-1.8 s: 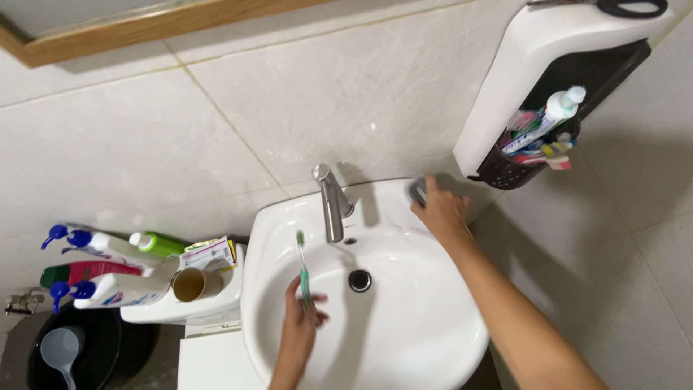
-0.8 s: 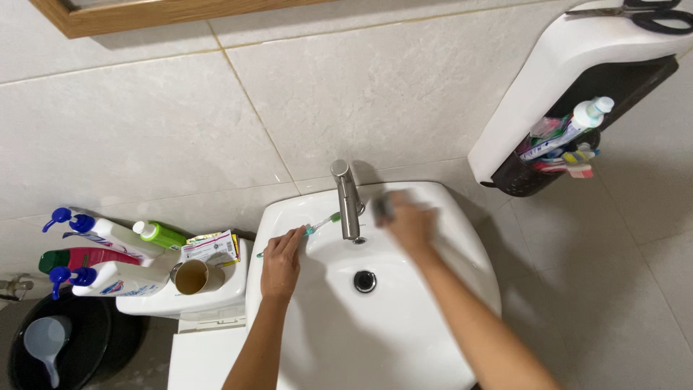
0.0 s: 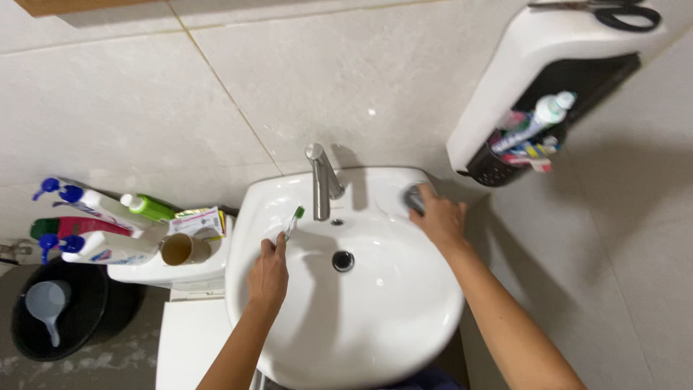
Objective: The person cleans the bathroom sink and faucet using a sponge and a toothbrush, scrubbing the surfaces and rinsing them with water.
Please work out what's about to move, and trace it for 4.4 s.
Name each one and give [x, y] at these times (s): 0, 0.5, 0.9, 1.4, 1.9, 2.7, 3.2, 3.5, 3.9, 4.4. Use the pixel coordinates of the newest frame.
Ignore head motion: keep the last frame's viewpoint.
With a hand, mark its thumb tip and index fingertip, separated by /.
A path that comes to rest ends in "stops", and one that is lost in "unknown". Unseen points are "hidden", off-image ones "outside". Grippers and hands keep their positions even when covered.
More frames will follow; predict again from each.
green and white toothbrush: [285, 236] [301, 280] [254, 313] [249, 311] [263, 304] [360, 246] [370, 205] [373, 204] [367, 205] [301, 229]
grey scrubbing sponge: [415, 199] [403, 271] [368, 289] [335, 306] [318, 313] [412, 224] [420, 196] [419, 170] [419, 169] [367, 179]
left hand: [275, 259]/[281, 234] [292, 300]/[299, 277] [256, 335]/[254, 315] [249, 335]/[248, 318] [259, 327]/[260, 316] [351, 271]/[358, 244] [361, 233]/[371, 202] [364, 223]/[372, 197] [357, 229]/[365, 199] [302, 245]/[305, 221]
right hand: [412, 215]/[420, 191] [400, 289]/[401, 268] [359, 310]/[366, 286] [331, 319]/[342, 298] [319, 327]/[328, 298] [412, 246]/[416, 221] [412, 204]/[429, 184] [408, 183]/[427, 172] [407, 182]/[428, 170] [373, 188]/[373, 165]

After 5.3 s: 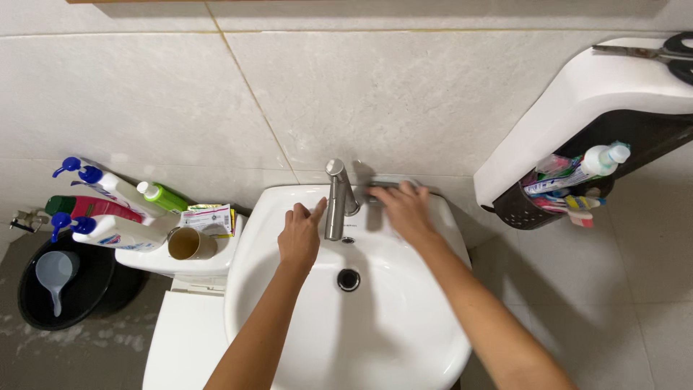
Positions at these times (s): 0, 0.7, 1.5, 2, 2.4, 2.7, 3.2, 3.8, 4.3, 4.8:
green and white toothbrush: hidden [284, 203] [259, 198] [266, 195] [256, 198] [258, 195] [250, 195] [249, 201] [248, 203] [255, 200]
grey scrubbing sponge: [381, 190] [421, 224] [348, 246] [345, 251] [343, 251] [343, 250] [308, 245] stops
left hand: [309, 228]/[323, 201] [276, 219]/[294, 198] [236, 210]/[262, 194] [241, 203]/[266, 189] [248, 207]/[261, 189] [250, 204]/[259, 191] [243, 198]/[250, 191] [247, 203]/[251, 194] [245, 207]/[248, 197] [250, 202]/[255, 197]
right hand: [392, 207]/[375, 190] [410, 238]/[417, 212] [342, 259]/[353, 234] [339, 264]/[348, 236] [339, 265]/[348, 238] [340, 267]/[347, 239] [306, 258]/[307, 234] stops

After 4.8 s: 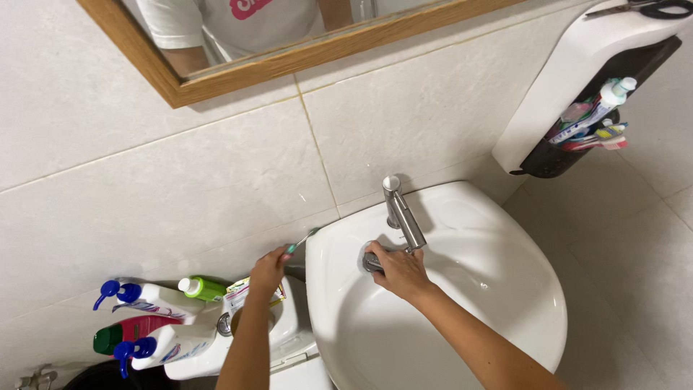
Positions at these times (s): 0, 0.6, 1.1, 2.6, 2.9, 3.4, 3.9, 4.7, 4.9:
green and white toothbrush: [291, 249] [280, 260] [288, 263] [292, 256] [310, 235] [340, 202] [365, 178] [335, 250] [327, 257]
grey scrubbing sponge: [372, 260] [359, 230] [335, 223] [300, 184] [340, 167] [417, 162] [437, 164] [433, 195] [432, 212]
left hand: [288, 253]/[290, 247] [278, 266]/[274, 263] [285, 272]/[281, 271] [289, 267]/[286, 253] [305, 245]/[302, 230] [330, 213]/[334, 197] [355, 184]/[359, 171] [329, 258]/[328, 257] [323, 267]/[321, 267]
right hand: [377, 276]/[370, 254] [362, 243]/[343, 233] [336, 240]/[319, 236] [307, 197]/[291, 202] [343, 171]/[319, 178] [416, 166]/[399, 162] [439, 176]/[426, 164] [428, 209]/[430, 189] [431, 225]/[432, 201]

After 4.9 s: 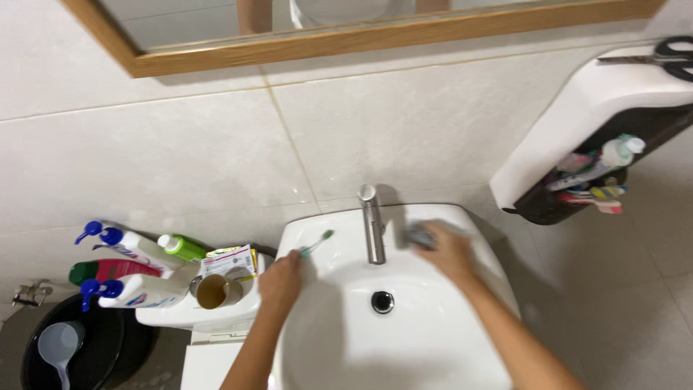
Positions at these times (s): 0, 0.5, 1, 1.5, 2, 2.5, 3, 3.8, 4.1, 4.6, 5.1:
green and white toothbrush: [304, 252] [272, 282] [257, 281] [256, 286] [259, 293] [275, 303] [283, 322] [299, 264] [290, 259] [287, 263] [302, 271]
grey scrubbing sponge: [420, 235] [333, 228] [306, 242] [296, 280] [308, 266] [339, 251] [314, 272] [315, 270] [294, 315] [309, 346] [337, 304]
left hand: [298, 262]/[297, 260] [266, 291]/[264, 292] [248, 292]/[247, 296] [247, 293]/[245, 295] [250, 304]/[250, 305] [267, 312]/[269, 310] [272, 323]/[277, 322] [293, 273]/[290, 272] [288, 270]/[287, 273] [287, 273]/[284, 276] [297, 282]/[288, 279]
right hand: [415, 248]/[423, 224] [324, 246]/[334, 230] [302, 254]/[309, 238] [295, 297]/[290, 272] [319, 273]/[306, 257] [331, 268]/[330, 248] [316, 281]/[314, 260] [304, 280]/[313, 261] [289, 321]/[295, 299] [303, 359]/[311, 328] [332, 318]/[342, 298]

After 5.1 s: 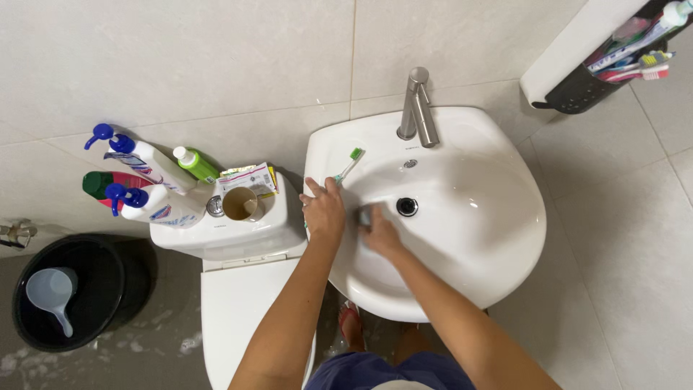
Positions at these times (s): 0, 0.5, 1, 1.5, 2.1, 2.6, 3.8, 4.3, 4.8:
green and white toothbrush: [338, 179] [337, 186] [332, 188] [354, 213] [342, 212] [349, 216] [344, 195] stops
grey scrubbing sponge: [367, 216] [419, 203] [460, 202] [436, 225] [395, 181] [342, 150] [348, 144] [336, 173] [342, 135]
left hand: [334, 190]/[324, 188] [337, 196]/[326, 194] [335, 198]/[323, 201] [348, 216]/[341, 216] [344, 220]/[336, 213] [346, 225]/[342, 218] [340, 207]/[337, 193] stops
right hand: [364, 228]/[371, 210] [417, 213]/[435, 190] [462, 204]/[464, 194] [436, 242]/[432, 219] [388, 184]/[393, 177] [335, 161]/[339, 148] [347, 165]/[332, 150] [346, 177]/[330, 166] [340, 151]/[331, 132]

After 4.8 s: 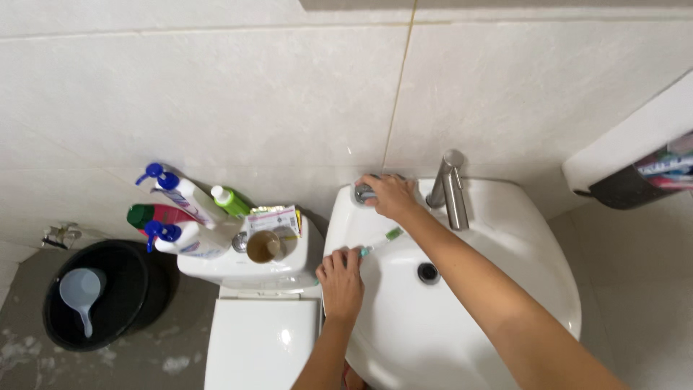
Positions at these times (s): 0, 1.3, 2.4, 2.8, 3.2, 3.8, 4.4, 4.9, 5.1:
green and white toothbrush: [364, 251] [378, 238] [403, 207] [407, 204] [408, 208] [414, 295] [415, 302] [417, 299] [410, 294]
grey scrubbing sponge: [367, 192] [483, 186] [557, 235] [540, 191] [558, 214] [516, 260] [482, 256] [485, 252] [467, 243]
left hand: [353, 264]/[355, 247] [371, 247]/[373, 234] [394, 216]/[418, 200] [399, 215]/[418, 203] [401, 213]/[417, 202] [399, 308]/[417, 289] [399, 310]/[419, 292] [406, 309]/[421, 293] [401, 307]/[416, 291]
right hand: [364, 207]/[357, 187] [484, 196]/[492, 174] [551, 243]/[548, 215] [537, 204]/[549, 187] [554, 228]/[561, 203] [503, 277]/[495, 262] [471, 260]/[470, 251] [482, 266]/[480, 257] [468, 259]/[463, 248]

